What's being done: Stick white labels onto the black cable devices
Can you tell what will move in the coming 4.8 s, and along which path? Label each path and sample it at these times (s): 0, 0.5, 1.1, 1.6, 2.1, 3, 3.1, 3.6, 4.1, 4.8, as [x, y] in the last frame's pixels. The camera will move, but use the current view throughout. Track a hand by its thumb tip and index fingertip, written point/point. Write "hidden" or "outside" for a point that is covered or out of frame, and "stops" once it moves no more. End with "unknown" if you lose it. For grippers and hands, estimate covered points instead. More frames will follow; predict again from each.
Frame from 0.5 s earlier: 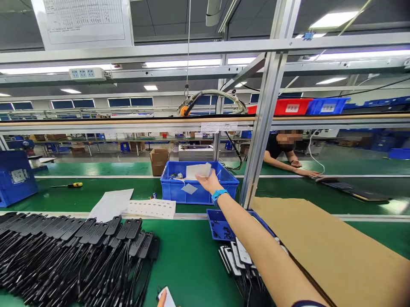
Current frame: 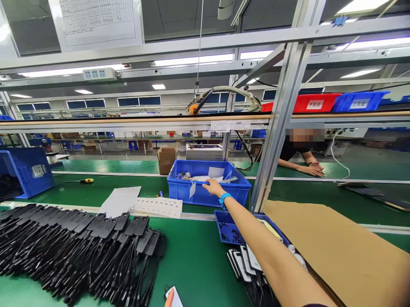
black cable device with white label: hidden [180, 302] outside outside outside outside outside outside outside outside
pair of labelled black cable devices: [236, 263] [236, 263] [223, 297] outside outside outside outside outside outside outside
black cable device with white label: hidden hidden [248, 273] [248, 273] [246, 274] [210, 298] [211, 305] outside outside outside
black cable device with white label: hidden hidden [255, 247] [255, 247] [255, 247] [255, 247] [255, 247] [255, 246] [224, 282] [205, 298]
right hand: [202, 181]/[202, 180] [247, 277]/[246, 268] outside outside outside/[249, 306] outside/[204, 281] outside/[203, 287] [257, 269]/[255, 256] [246, 292]/[233, 283] outside/[203, 289]

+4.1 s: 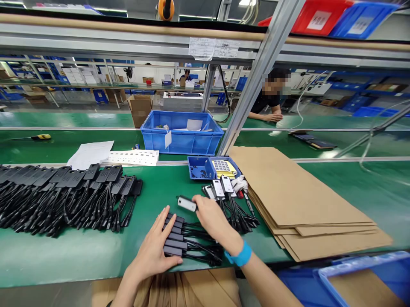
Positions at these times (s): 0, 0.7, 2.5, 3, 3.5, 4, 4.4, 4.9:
black cable device with white label: [172, 251] [169, 252] [365, 274] [382, 287] [378, 291] [378, 291] hidden hidden
pair of labelled black cable devices: [176, 240] [168, 241] [376, 271] [395, 284] [393, 288] [393, 288] hidden hidden
black cable device with white label: [186, 204] [170, 215] hidden hidden hidden hidden hidden hidden
bunch of labelled black cable devices: [215, 189] [215, 189] [215, 189] [215, 189] [215, 189] [195, 196] [180, 218] [180, 225]
left hand: [177, 258]/[176, 215] [168, 251]/[160, 212] unknown
right hand: [202, 207]/[194, 203] [163, 269]/[170, 211] [358, 281]/[392, 273] [377, 266]/[386, 262] [215, 205]/[235, 183] [213, 215]/[215, 185] [201, 234]/[191, 204] [218, 214]/[201, 202]

